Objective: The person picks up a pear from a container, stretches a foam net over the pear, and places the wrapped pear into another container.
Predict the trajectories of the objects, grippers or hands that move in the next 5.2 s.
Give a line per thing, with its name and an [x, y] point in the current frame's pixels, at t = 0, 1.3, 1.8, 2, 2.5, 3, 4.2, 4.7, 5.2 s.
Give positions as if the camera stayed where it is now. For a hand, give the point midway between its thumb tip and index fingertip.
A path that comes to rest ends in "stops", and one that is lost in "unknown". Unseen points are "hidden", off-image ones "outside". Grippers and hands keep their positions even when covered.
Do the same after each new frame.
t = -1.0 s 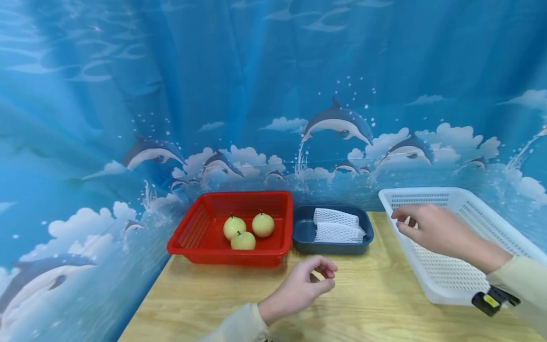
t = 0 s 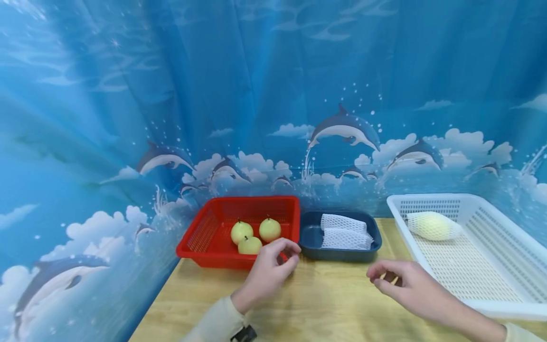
left hand: [299, 254] [187, 234] [188, 247] stops
right hand: [369, 279] [362, 278] [340, 264] [327, 251] [290, 227] [266, 219] [264, 231] [264, 233] [266, 236]

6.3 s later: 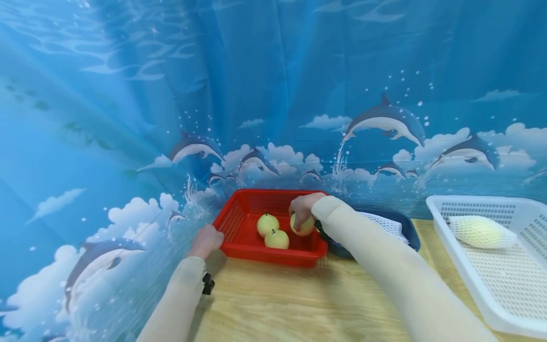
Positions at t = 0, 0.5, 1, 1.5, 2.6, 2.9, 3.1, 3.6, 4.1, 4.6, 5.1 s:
yellow pear: [303, 223] [311, 220] [350, 250] [378, 295] stops
left hand: [218, 240] [217, 240] [218, 241] [218, 242] [217, 229] [230, 220] [248, 219] [297, 235] [333, 258] [344, 270] [347, 272]
right hand: [292, 225] [300, 224] [342, 257] [374, 298] [363, 291] [365, 291] [366, 289] [375, 284] [382, 280] [388, 257] [387, 231]

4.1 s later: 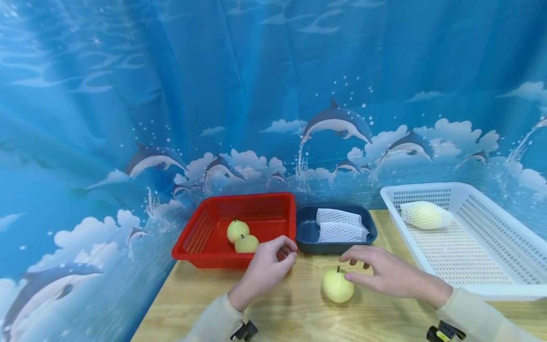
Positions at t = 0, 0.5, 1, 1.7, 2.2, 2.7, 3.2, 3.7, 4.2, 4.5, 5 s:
white foam net: [342, 233] [342, 233] [342, 233] [342, 233] [342, 231] [339, 222] [337, 224] [337, 271] [344, 280] stops
left hand: [296, 254] [308, 264] [311, 266] [309, 269] [307, 269] [307, 269] [311, 262] [330, 250] [334, 261] [330, 262] [330, 265]
right hand: [341, 269] [346, 247] [345, 224] [342, 229] [344, 228] [344, 217] [343, 219] [334, 248] [327, 253] [328, 247] [334, 249]

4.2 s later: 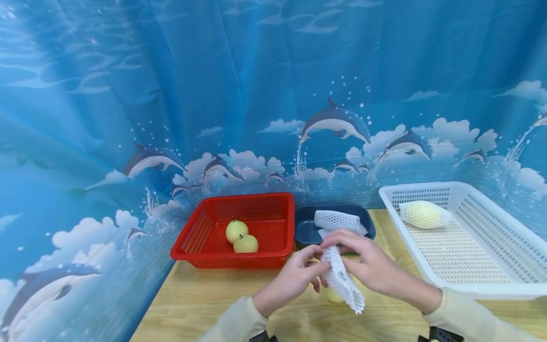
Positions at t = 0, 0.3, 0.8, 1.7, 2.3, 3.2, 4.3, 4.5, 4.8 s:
white foam net: [342, 279] [343, 277] [342, 276] [348, 264] [340, 268] [338, 278] stops
left hand: [332, 260] [328, 261] [328, 265] [323, 260] [320, 266] [318, 276] [328, 277] [330, 279] [330, 283]
right hand: [325, 253] [326, 247] [332, 249] [337, 251] [345, 257] [342, 264] [343, 274] [340, 279] [338, 282]

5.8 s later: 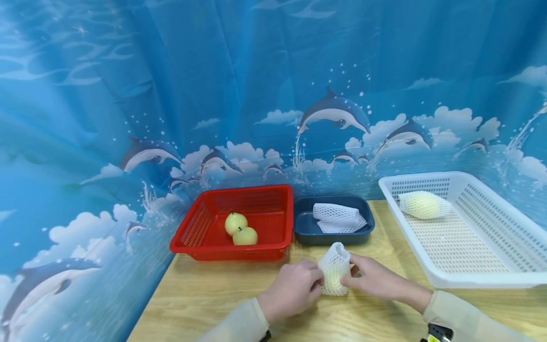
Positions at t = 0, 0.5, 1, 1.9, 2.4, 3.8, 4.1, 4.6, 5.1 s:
yellow pear: [334, 277] [332, 274] [332, 275] [335, 267] [336, 263] [344, 264] stops
white foam net: [334, 271] [332, 270] [332, 271] [334, 264] [335, 260] [342, 263] stops
left hand: [319, 285] [326, 272] [324, 277] [332, 267] [331, 266] [346, 273] [345, 271] [343, 269] [348, 267]
right hand: [337, 275] [335, 274] [334, 272] [338, 266] [336, 263] [337, 255] [337, 258] [341, 261] [342, 261]

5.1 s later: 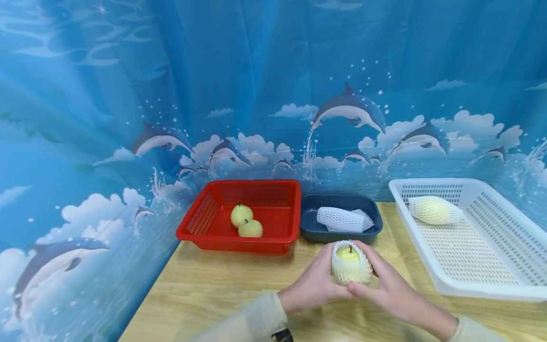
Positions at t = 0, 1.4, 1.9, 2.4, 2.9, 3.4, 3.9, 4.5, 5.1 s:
yellow pear: [351, 265] [346, 267] [347, 268] [347, 266] [342, 265] [344, 267] [345, 265] stops
white foam net: [351, 265] [346, 267] [347, 268] [347, 265] [342, 265] [344, 267] [345, 264] stops
left hand: [356, 268] [348, 268] [349, 270] [350, 267] [344, 267] [342, 269] [348, 268] [339, 259] [341, 257]

